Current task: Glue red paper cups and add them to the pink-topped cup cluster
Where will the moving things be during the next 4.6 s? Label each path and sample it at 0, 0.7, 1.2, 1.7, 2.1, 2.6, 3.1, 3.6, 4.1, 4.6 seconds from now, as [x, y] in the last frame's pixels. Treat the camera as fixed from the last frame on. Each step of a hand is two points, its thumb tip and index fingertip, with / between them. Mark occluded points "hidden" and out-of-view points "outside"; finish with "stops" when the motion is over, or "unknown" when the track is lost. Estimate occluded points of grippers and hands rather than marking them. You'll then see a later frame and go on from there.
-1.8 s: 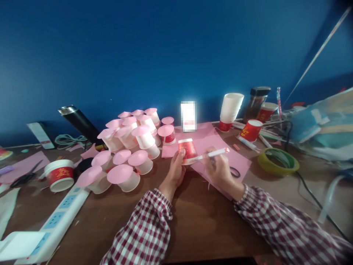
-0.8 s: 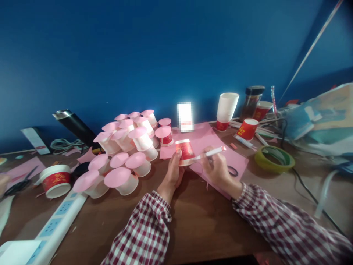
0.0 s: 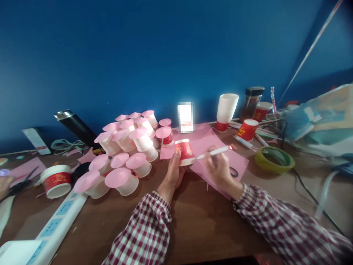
right hand: [205, 152]/[205, 156] [204, 156]/[203, 159] [201, 157]/[200, 161] [199, 158]/[200, 162] [200, 156]/[201, 160] stops

